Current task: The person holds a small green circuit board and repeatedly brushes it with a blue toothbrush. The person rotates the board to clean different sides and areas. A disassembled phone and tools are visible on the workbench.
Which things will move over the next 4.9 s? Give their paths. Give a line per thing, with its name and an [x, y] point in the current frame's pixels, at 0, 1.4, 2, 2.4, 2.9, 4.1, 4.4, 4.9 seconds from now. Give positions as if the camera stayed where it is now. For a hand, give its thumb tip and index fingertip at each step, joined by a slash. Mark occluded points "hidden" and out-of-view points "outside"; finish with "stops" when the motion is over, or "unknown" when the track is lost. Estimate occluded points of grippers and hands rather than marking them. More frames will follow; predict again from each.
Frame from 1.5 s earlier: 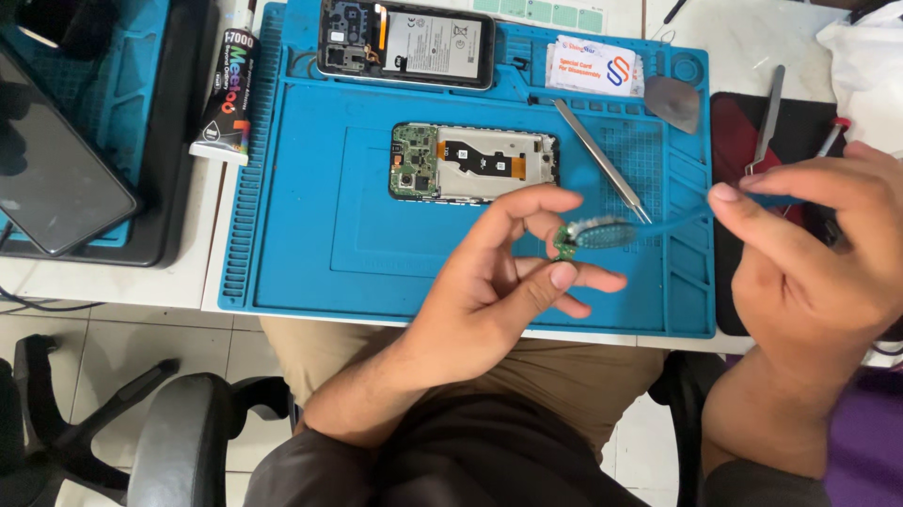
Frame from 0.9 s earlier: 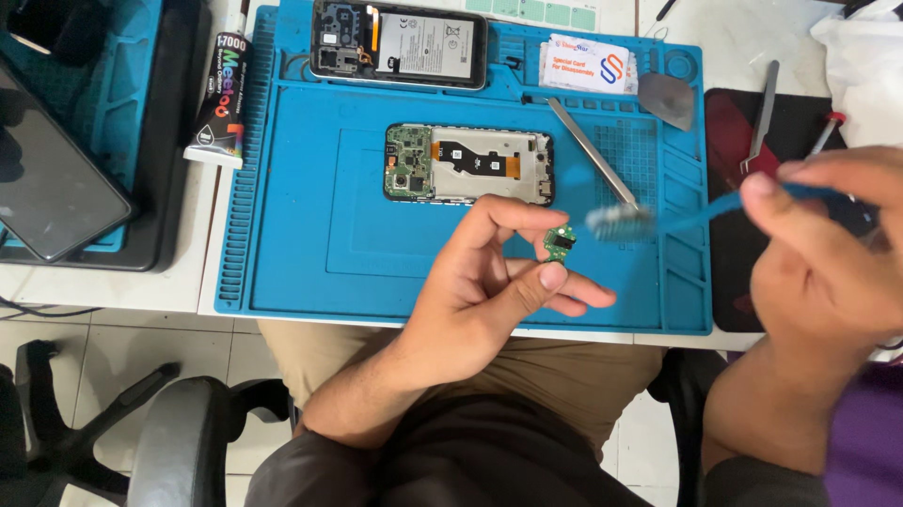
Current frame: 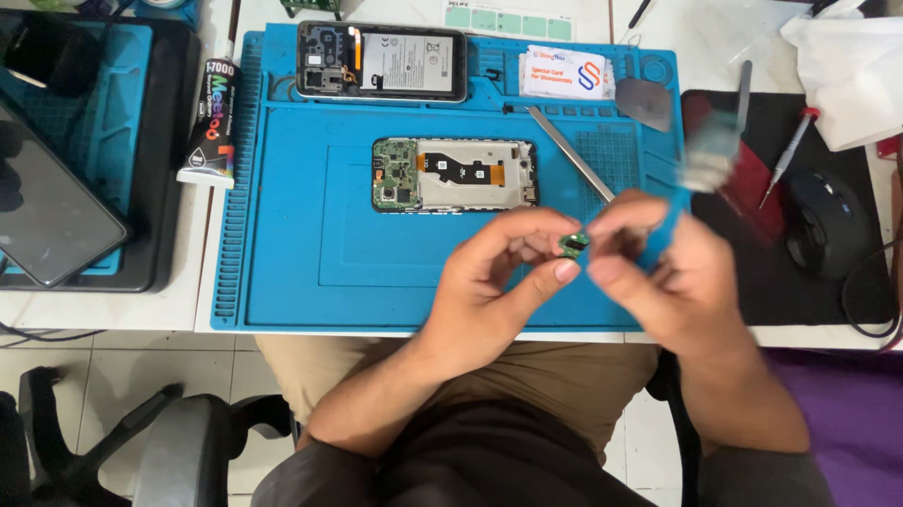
small green circuit board: [573, 245] [533, 250] [545, 255] [550, 258] [552, 261] [552, 262] [549, 265] [549, 252]
blue toothbrush: [674, 214] [726, 230] [660, 225] [641, 228] [644, 226] [686, 190] [693, 184] [668, 189]
left hand: [569, 271]/[570, 235] [554, 293]/[523, 216] [538, 289]/[536, 221] [555, 288]/[538, 223] [567, 290]/[547, 226] [568, 286]/[544, 231] [562, 284]/[543, 231] [567, 281]/[546, 224]
right hand: [599, 264]/[606, 236] [726, 213]/[746, 201] [632, 226]/[620, 244] [633, 217]/[626, 235] [641, 216]/[625, 231] [660, 195]/[640, 205] [663, 190]/[642, 203] [644, 197]/[632, 204]

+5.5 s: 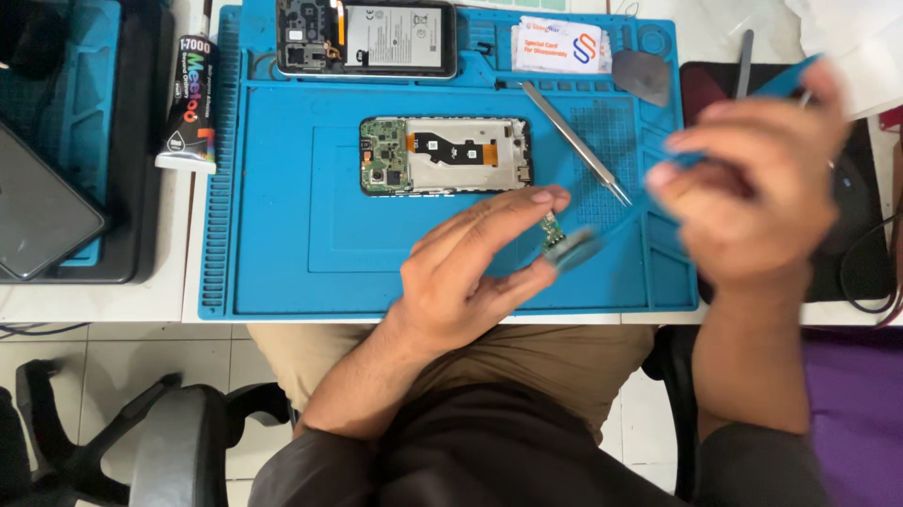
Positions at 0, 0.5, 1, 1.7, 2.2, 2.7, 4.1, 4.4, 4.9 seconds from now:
small green circuit board: [552, 234] [547, 239] [549, 250] [552, 254] [553, 262] [551, 252] [549, 257] stops
blue toothbrush: [674, 168] [694, 166] [670, 184] [670, 183] [704, 159] [684, 173] [709, 168] [713, 167] [689, 177]
left hand: [554, 265]/[547, 200] [559, 267]/[543, 207] [566, 271]/[544, 214] [560, 280]/[550, 223] [566, 282]/[549, 228] [566, 277]/[548, 225] [559, 277]/[540, 233] [565, 280]/[545, 231] [570, 277]/[547, 228]
right hand: [650, 169]/[633, 184] [670, 182]/[653, 190] [662, 183]/[636, 196] [669, 180]/[645, 192] [667, 172]/[650, 187] [661, 182]/[641, 195] [684, 179]/[653, 195] [675, 183]/[656, 197] [669, 182]/[652, 198]

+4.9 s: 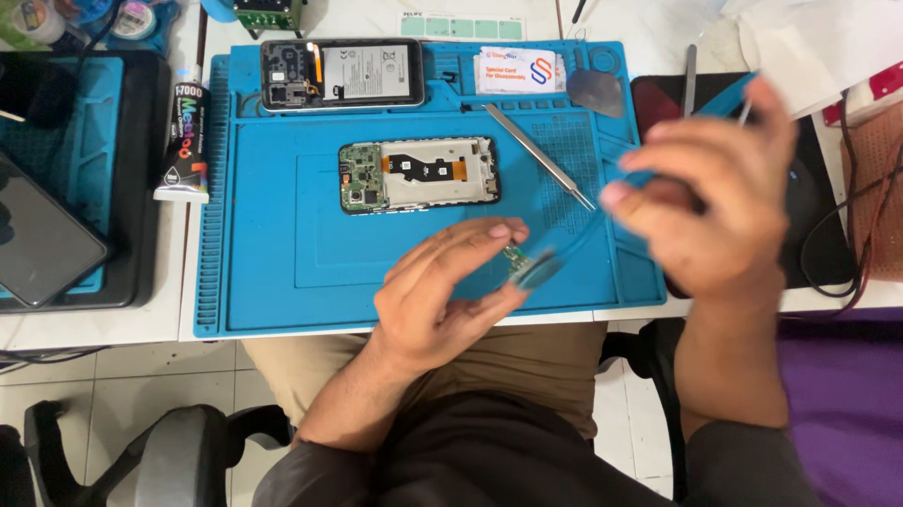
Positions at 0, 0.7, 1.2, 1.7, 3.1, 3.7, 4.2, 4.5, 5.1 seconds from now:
small green circuit board: [516, 261] [518, 259] [508, 258] [500, 254] [461, 209] [440, 191] [430, 184] [444, 204] [490, 242]
blue toothbrush: [632, 182] [606, 191] [620, 180] [687, 118] hidden hidden hidden hidden [759, 75]
left hand: [536, 277]/[506, 230] [540, 279]/[509, 231] [528, 278]/[499, 234] [523, 269]/[487, 224] [446, 207]/[440, 183] [435, 204]/[415, 200] [434, 211]/[419, 151] [446, 236]/[442, 183] [509, 281]/[475, 215]
right hand: [617, 188]/[602, 202] [595, 191]/[589, 202] [605, 185]/[594, 201] [675, 153]/[690, 120] outside outside unknown

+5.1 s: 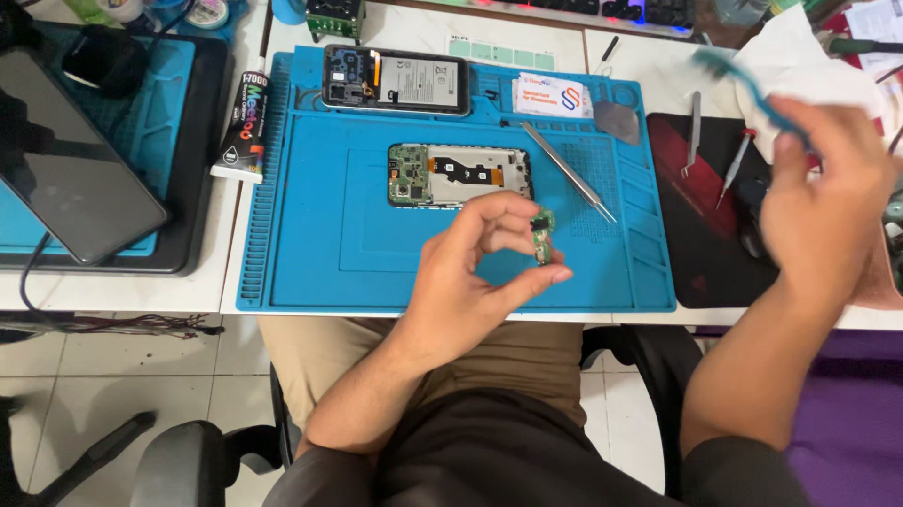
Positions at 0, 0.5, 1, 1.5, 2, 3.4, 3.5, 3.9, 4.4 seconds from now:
blue toothbrush: [773, 115] [660, 214] [657, 212] [650, 210] [650, 210] [648, 201] [630, 211] [653, 201] [655, 204]
left hand: [556, 274]/[531, 211] [566, 280]/[537, 221] [565, 274]/[550, 209] [561, 259]/[538, 199] [561, 262]/[551, 208] [556, 263]/[553, 213] [560, 265]/[558, 215] [561, 266]/[557, 213] [568, 268]/[564, 218]
right hand: [791, 149]/[781, 117] [690, 210]/[666, 208] [688, 213]/[664, 210] [683, 212]/[655, 203] [681, 210]/[648, 201] [670, 199]/[648, 203] [664, 205]/[640, 209] [669, 196]/[646, 202] [678, 196]/[646, 203]

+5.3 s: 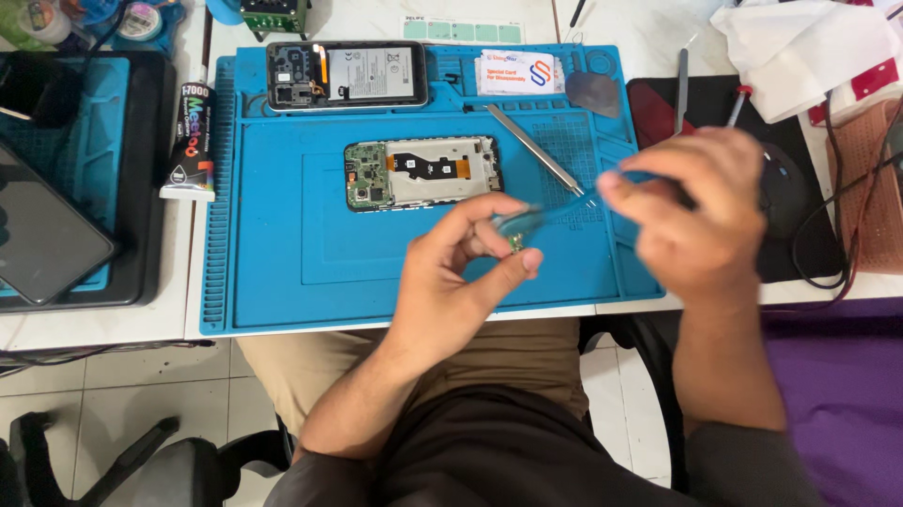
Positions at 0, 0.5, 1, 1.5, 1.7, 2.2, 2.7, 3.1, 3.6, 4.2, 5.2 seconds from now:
small green circuit board: [514, 238] [517, 235] [509, 227] [508, 231] [518, 242] [503, 225] [500, 224] [512, 221] [502, 232] [508, 233] [507, 220]
blue toothbrush: [607, 189] [614, 183] [616, 176] [618, 177] [594, 193] [665, 150] [616, 180] [603, 191] [684, 141] [633, 168] [621, 196]
left hand: [534, 259]/[523, 208] [536, 261]/[526, 209] [531, 258]/[521, 204] [532, 259]/[523, 206] [528, 263]/[518, 214] [520, 259]/[505, 206] [523, 254]/[509, 200] [525, 260]/[511, 206] [515, 272]/[505, 214] [524, 267]/[513, 213] [500, 228]/[500, 195]
right hand: [646, 170]/[605, 181] [649, 169]/[611, 179] [637, 169]/[606, 178] [636, 169]/[607, 182] [634, 175]/[597, 187] [686, 147]/[661, 149] [622, 165]/[607, 179] [627, 170]/[606, 184] [716, 145]/[688, 142] [656, 162]/[633, 160] [629, 196]/[615, 177]

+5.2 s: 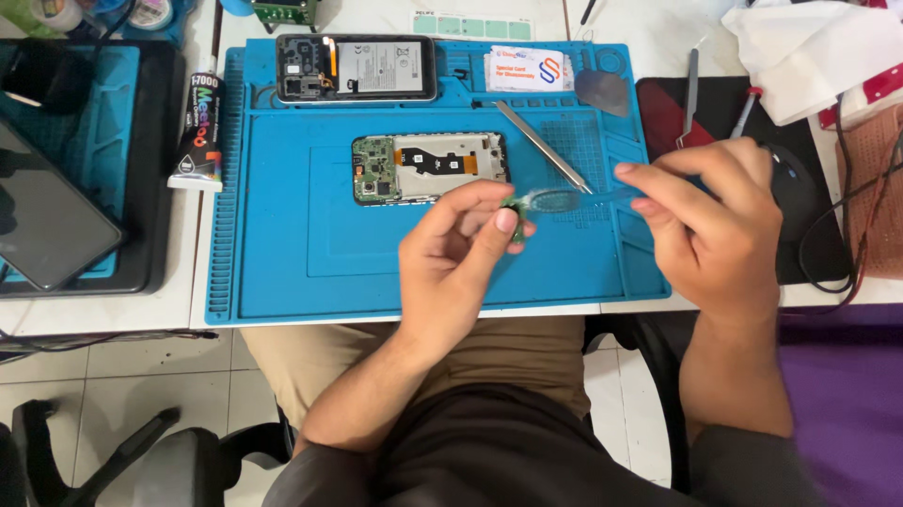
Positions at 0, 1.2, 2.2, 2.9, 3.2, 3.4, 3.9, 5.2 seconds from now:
small green circuit board: [515, 215] [520, 216] [441, 198] [457, 193] [477, 189] [497, 197] [532, 231] [527, 230]
blue toothbrush: [631, 193] [626, 191] [815, 126] [810, 162] [836, 163] [805, 157] [608, 199] [640, 183]
black computer mouse: [794, 186] [794, 186] [778, 170] [775, 178] [781, 181] [788, 191] stops
left hand: [508, 223]/[509, 190] [526, 242]/[523, 197] [453, 224]/[435, 178] [466, 221]/[452, 171] [488, 227]/[475, 160] [511, 241]/[497, 161] [542, 264]/[535, 198] [540, 267]/[539, 205]
right hand: [638, 194]/[625, 174] [625, 177]/[606, 169] [747, 169]/[803, 134] [762, 193]/[809, 170] [785, 191]/[834, 163] [789, 177]/[805, 152] [635, 185]/[612, 195] [648, 173]/[629, 188]

